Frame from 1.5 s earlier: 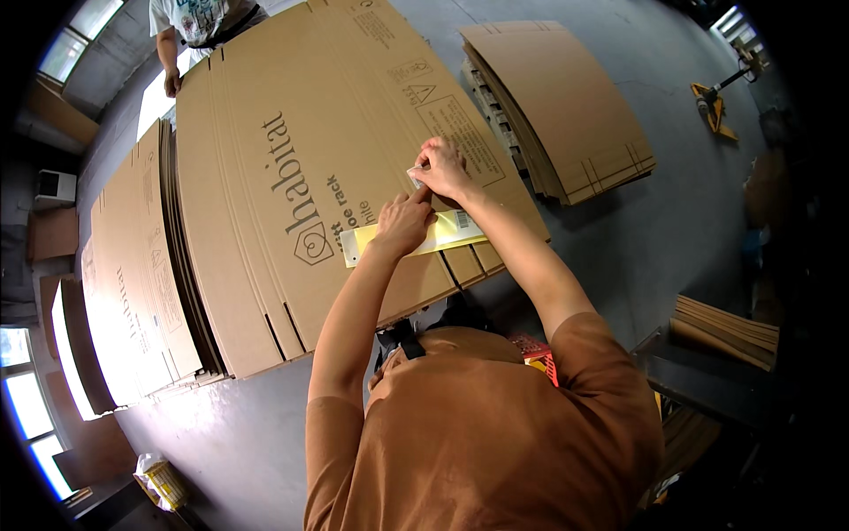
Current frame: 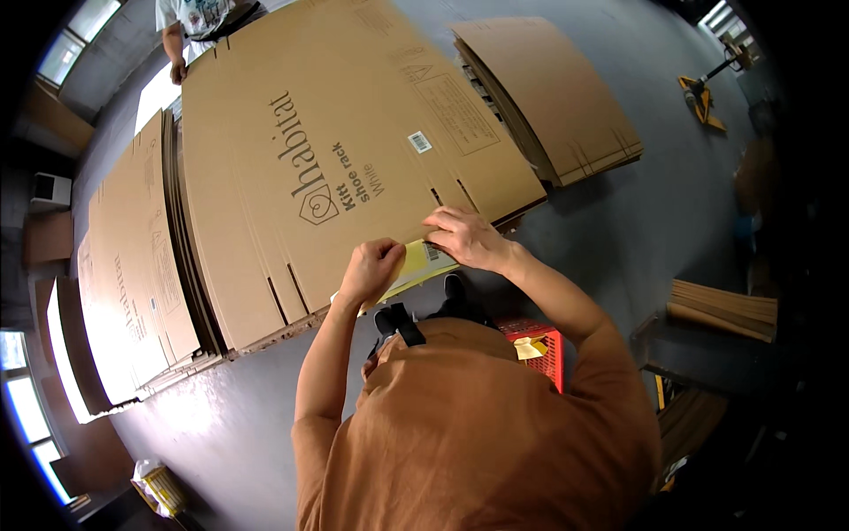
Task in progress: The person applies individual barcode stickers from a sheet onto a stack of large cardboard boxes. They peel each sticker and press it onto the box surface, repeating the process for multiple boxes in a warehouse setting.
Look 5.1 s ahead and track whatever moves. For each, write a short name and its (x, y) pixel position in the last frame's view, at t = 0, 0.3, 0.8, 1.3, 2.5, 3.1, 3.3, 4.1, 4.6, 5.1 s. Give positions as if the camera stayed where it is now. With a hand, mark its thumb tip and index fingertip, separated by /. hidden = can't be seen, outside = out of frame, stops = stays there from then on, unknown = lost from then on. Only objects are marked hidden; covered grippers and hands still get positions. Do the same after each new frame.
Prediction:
yellow sticker backing strip: (405, 272) (407, 272) (402, 278) (404, 274) (419, 258) (405, 243) (399, 222) (383, 234) (378, 262) (370, 300)
barcode sticker: (432, 251) (427, 221) (402, 224) (403, 224) (403, 224) hidden hidden hidden hidden hidden
barcode sticker: hidden (443, 249) (445, 251) (448, 253) (432, 228) (427, 133) (418, 146) stops
barcode sticker: hidden (460, 245) (462, 247) (464, 249) hidden (454, 215) (457, 192) (446, 206) (438, 215) (402, 223)
left hand: (401, 248)/(398, 254) (400, 259)/(394, 262) (411, 265)/(409, 252) (401, 261)/(397, 251) (418, 228)/(415, 232) (418, 212)/(413, 212) (427, 186)/(425, 157) (422, 191)/(413, 187) (405, 216)/(396, 228) (412, 259)/(402, 234)
right hand: (437, 244)/(434, 238) (433, 216)/(439, 212) (410, 218)/(418, 218) (428, 201)/(439, 190) (441, 218)/(435, 213) (432, 123)/(431, 123) (420, 137)/(420, 139) (421, 159)/(420, 145) (446, 201)/(449, 196) (410, 216)/(416, 216)

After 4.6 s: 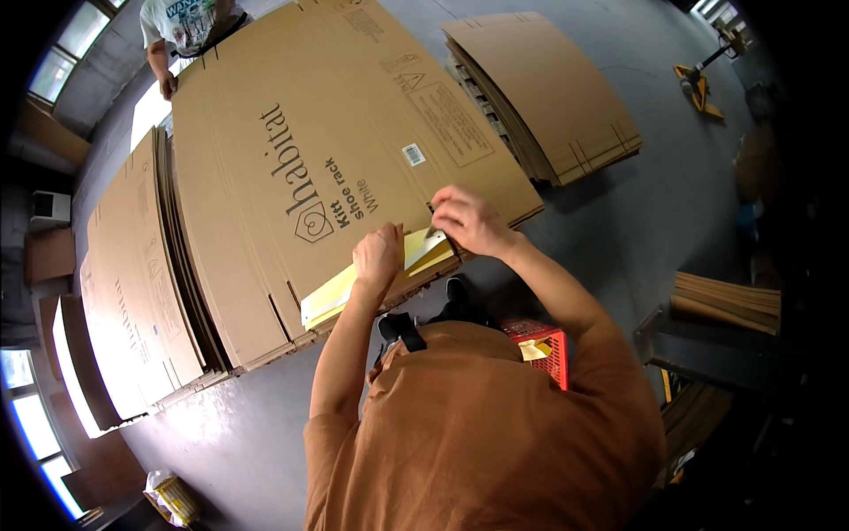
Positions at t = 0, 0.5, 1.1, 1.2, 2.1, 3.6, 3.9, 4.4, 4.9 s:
yellow sticker backing strip: (375, 276) (368, 315) (377, 307) (399, 302) hidden hidden hidden hidden hidden
barcode sticker sheet: hidden hidden hidden hidden hidden (413, 106) (412, 107) (437, 121) (459, 129)
bunch of barcode sticker sheets: hidden hidden hidden hidden hidden (415, 107) (414, 108) (439, 120) (463, 127)
barcode sticker: (432, 232) (398, 237) (401, 236) (401, 236) hidden hidden hidden hidden hidden
left hand: (401, 229)/(392, 241) (409, 273)/(398, 248) (411, 262)/(401, 246) (432, 263)/(427, 245) (483, 288)/(496, 271) (527, 222)/(521, 213) (529, 223)/(519, 220) (531, 225)/(520, 225) (528, 220)/(510, 223)
right hand: (441, 215)/(444, 209) (406, 228)/(412, 228) (429, 237)/(437, 219) (448, 280)/(447, 263) (546, 290)/(550, 286) (429, 128)/(424, 139) (428, 125)/(430, 134) (450, 107)/(454, 107) (477, 127)/(482, 129)

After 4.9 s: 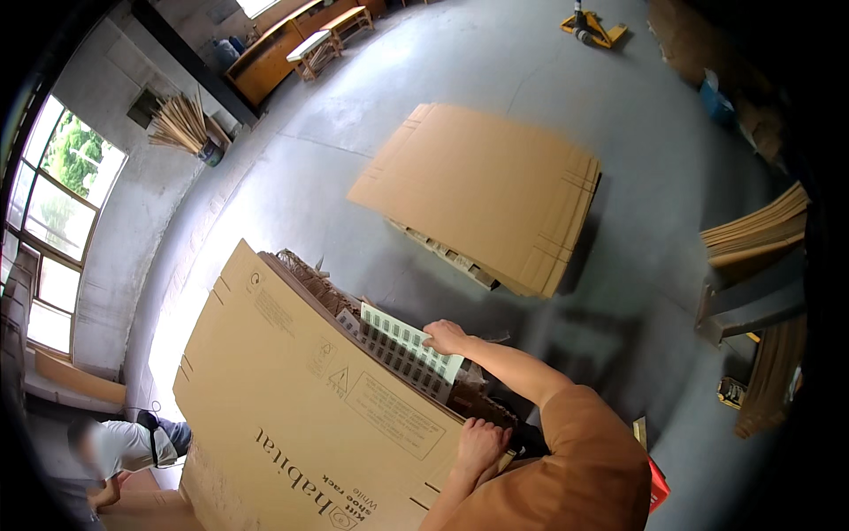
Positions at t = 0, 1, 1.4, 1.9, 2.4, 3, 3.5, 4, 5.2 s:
barcode sticker sheet: (409, 352) (401, 455) (404, 464) (383, 472) (373, 476) (372, 478) (373, 480) (384, 475) (393, 459)
bunch of barcode sticker sheets: (411, 346) (409, 460) (405, 471) (545, 392) (533, 389) (521, 377) (498, 401) (505, 419) (505, 419)
left hand: (508, 430)/(494, 438) (391, 494)/(395, 484) (380, 493)/(388, 482) (367, 502)/(353, 493) (358, 508)/(342, 498) (358, 510)/(343, 501) (357, 511)/(345, 502) (363, 503)/(358, 494) (408, 506)/(400, 508)
right hand: (422, 342)/(429, 337) (466, 443)/(467, 438) (461, 448)/(459, 444) (585, 389)/(581, 381) (566, 386)/(563, 378) (556, 365)/(551, 361) (508, 389)/(506, 385) (514, 370)/(519, 344) (431, 480)/(431, 476)

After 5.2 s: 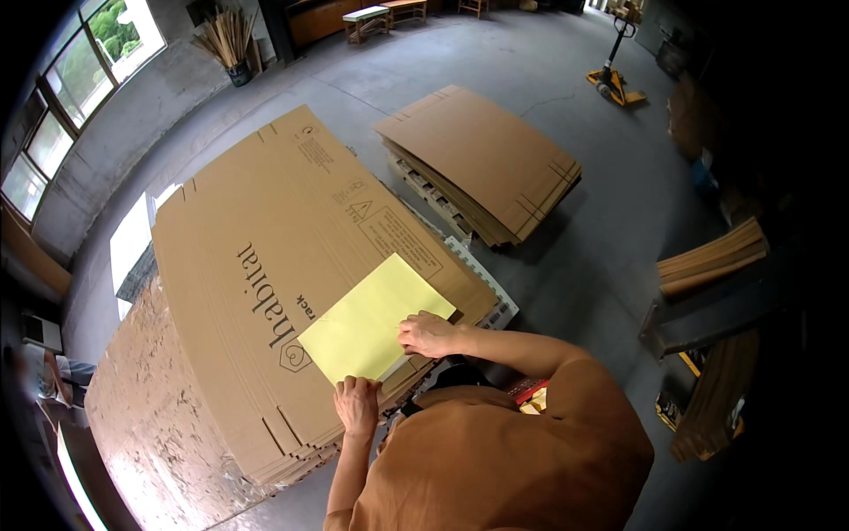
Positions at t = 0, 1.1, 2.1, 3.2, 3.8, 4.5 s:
barcode sticker sheet: (375, 323) (419, 329) (444, 355) (438, 342) (434, 360) (423, 392)
barcode sticker: hidden hidden (383, 363) (371, 285) stops
left hand: (379, 384)/(370, 387) (370, 376)/(376, 390) (363, 354)/(377, 361) (391, 309)/(385, 303) (373, 338)/(376, 348) (387, 390)/(387, 390)
right hand: (409, 352)/(410, 347) (405, 377)/(397, 365) (396, 354)/(388, 347) (373, 285)/(376, 278) (403, 343)/(401, 334) (388, 341)/(397, 351)

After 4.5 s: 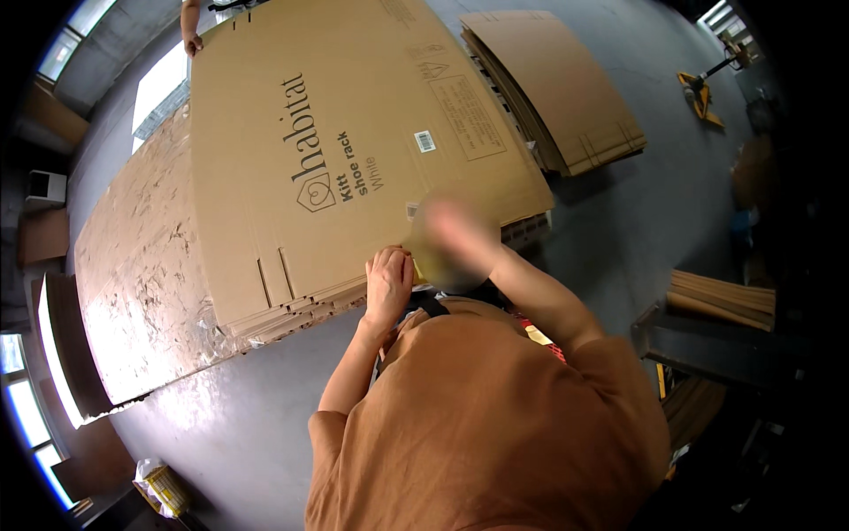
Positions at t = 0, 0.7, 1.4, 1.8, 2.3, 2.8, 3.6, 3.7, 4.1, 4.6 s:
barcode sticker sheet: (444, 272) (435, 276) (441, 278) (430, 270) (450, 259) (454, 241) (469, 233) (469, 232) (452, 260) (440, 282)
barcode sticker: (414, 210) (382, 225) (270, 285) (175, 342) stops
barcode sticker: hidden hidden hidden (417, 260) (429, 240) (435, 217) (425, 148) (425, 147) (428, 136) (428, 136)
barcode sticker: hidden hidden hidden hidden hidden hidden (452, 141) (450, 142) (435, 153) (408, 222)
left hand: (408, 257)/(407, 257) (403, 253)/(400, 243) (404, 248)/(400, 242) (358, 250)/(363, 264) (366, 229)/(376, 244) (372, 215)/(377, 228) (438, 177)/(434, 170) (438, 177)/(434, 170) (423, 238)/(422, 235) (417, 260)/(414, 256)
right hand: (430, 203)/(435, 216) (402, 210)/(408, 224) (398, 238)/(394, 210) (432, 268)/(432, 241) (442, 244)/(440, 221) (447, 215)/(445, 211) (427, 140)/(430, 137) (427, 140)/(434, 130) (440, 157)/(447, 135) (420, 211)/(428, 189)

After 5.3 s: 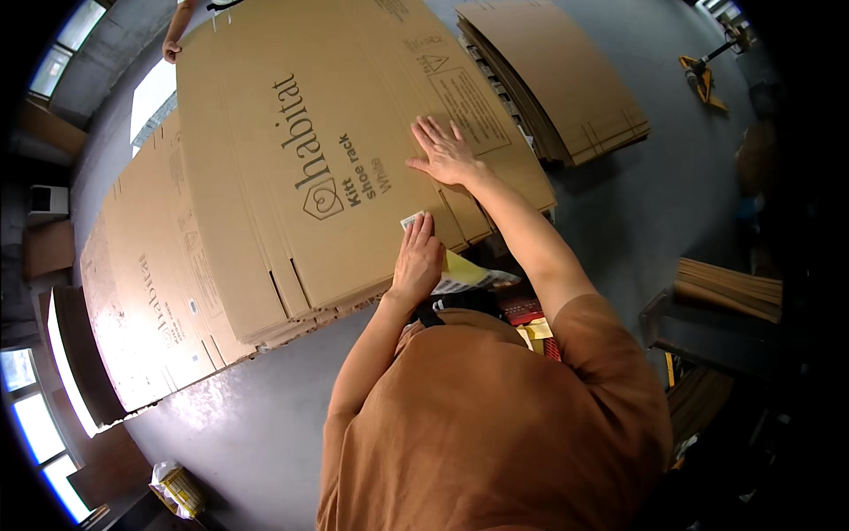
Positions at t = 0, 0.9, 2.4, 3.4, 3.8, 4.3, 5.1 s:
barcode sticker sheet: (460, 273) (430, 263) (459, 230) (427, 283) (425, 282) (417, 281) (436, 254)
barcode sticker: (411, 220) (191, 359) (191, 359) (191, 359) (191, 359) (191, 359) hidden
barcode sticker: hidden (441, 237) (430, 147) (433, 138) stops
barcode sticker: hidden hidden (455, 147) (420, 227) (414, 222) stops
left hand: (439, 247)/(435, 242) (345, 238)/(343, 236) (447, 177)/(434, 153) (419, 265)/(415, 263) (418, 252)/(408, 226) (403, 248)/(394, 253) (436, 206)/(423, 222)
right hand: (408, 162)/(416, 124) (459, 241)/(454, 228) (431, 135)/(431, 136) (431, 215)/(438, 191) (420, 212)/(431, 186) (440, 240)/(437, 225) (462, 216)/(459, 208)

